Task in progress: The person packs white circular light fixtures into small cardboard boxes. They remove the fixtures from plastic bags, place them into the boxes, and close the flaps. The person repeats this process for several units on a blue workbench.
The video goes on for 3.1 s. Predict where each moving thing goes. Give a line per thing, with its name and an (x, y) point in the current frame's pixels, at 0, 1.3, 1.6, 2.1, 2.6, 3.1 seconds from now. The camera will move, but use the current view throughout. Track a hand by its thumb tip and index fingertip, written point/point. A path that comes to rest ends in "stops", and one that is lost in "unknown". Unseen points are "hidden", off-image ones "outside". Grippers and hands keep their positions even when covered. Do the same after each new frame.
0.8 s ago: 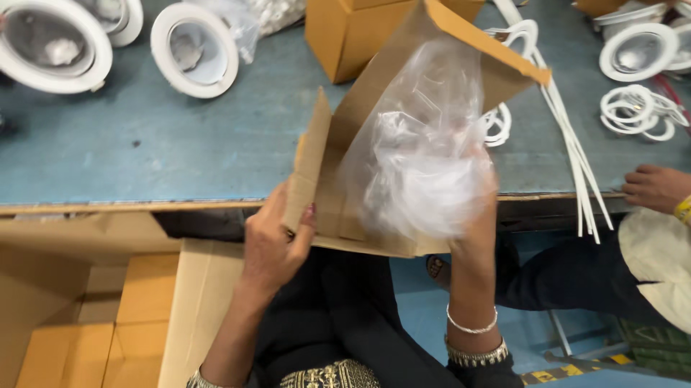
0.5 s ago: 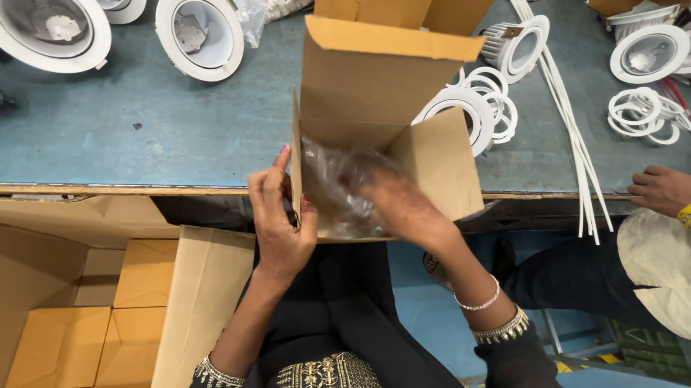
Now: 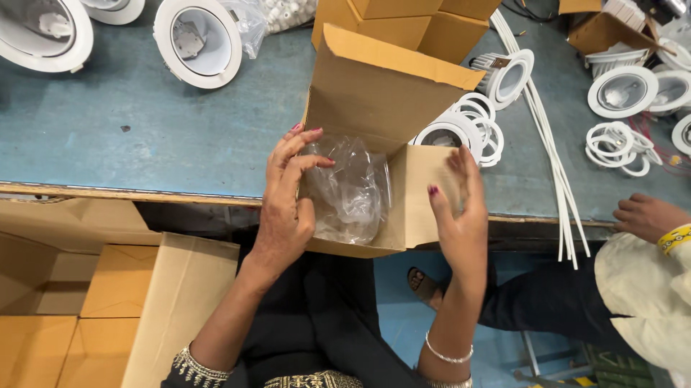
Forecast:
small brown cardboard box: (360, 181) (351, 179) (352, 178) (349, 178) (350, 198) (558, 180)
left hand: (295, 202)/(328, 162) (316, 217)/(296, 181) (306, 225)/(304, 207) (294, 209)/(296, 200) (278, 225)/(284, 214) (286, 164)/(290, 150)
right hand: (438, 184)/(467, 147) (381, 221)/(390, 176) (396, 215)/(386, 182) (406, 211)/(396, 185) (397, 249)/(378, 229) (581, 278)/(532, 213)

